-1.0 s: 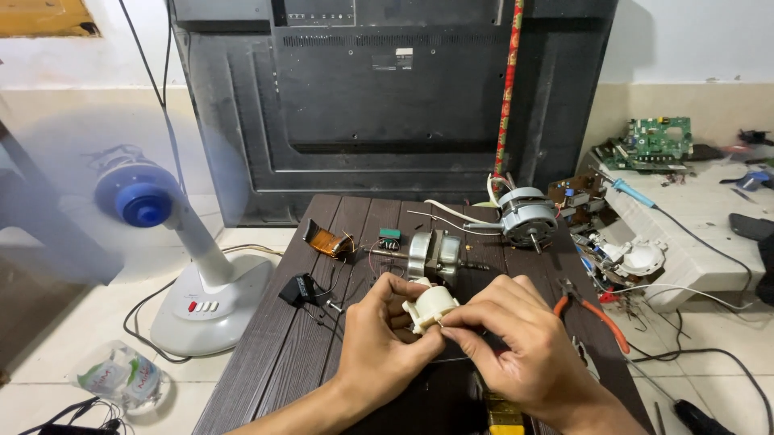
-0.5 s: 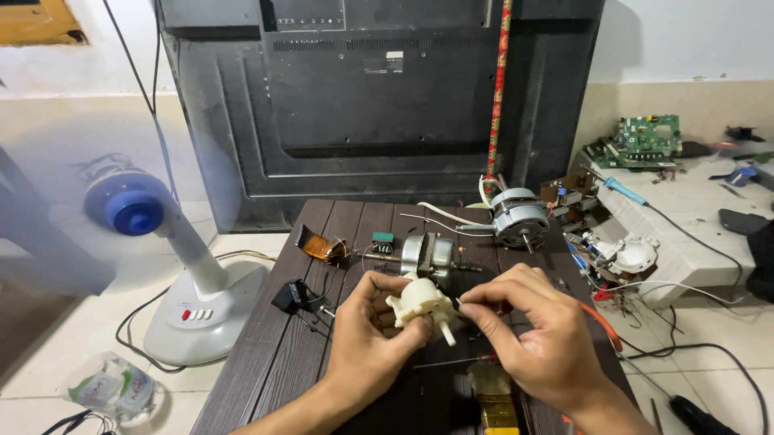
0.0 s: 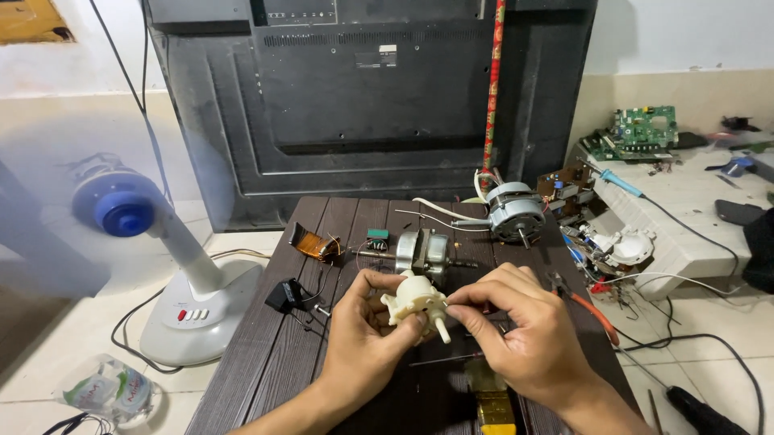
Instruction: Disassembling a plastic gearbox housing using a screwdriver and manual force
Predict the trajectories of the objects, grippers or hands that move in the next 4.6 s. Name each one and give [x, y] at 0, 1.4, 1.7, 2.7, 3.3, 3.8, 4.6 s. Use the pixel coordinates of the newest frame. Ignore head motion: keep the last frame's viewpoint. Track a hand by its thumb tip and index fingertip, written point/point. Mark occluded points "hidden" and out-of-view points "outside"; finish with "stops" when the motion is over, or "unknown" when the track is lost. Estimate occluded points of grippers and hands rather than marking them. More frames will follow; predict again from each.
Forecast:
white plastic gearbox housing: [416, 302] [409, 307] [402, 303] [401, 295] [403, 297] [402, 299] [405, 303]
red-handled screwdriver: [453, 358] [453, 358] [453, 358] [483, 337] [474, 343] [473, 334] [474, 315]
left hand: [419, 325]/[406, 288] [419, 329]/[422, 278] [411, 329]/[413, 274] [409, 314]/[398, 254] [412, 316]/[404, 256] [413, 322]/[403, 260] [412, 323]/[406, 267]
right hand: [456, 315]/[454, 312] [441, 309]/[434, 298] [491, 326]/[481, 315] [518, 387]/[507, 345] [504, 389]/[495, 348] [501, 359]/[514, 326] [521, 336]/[529, 343]

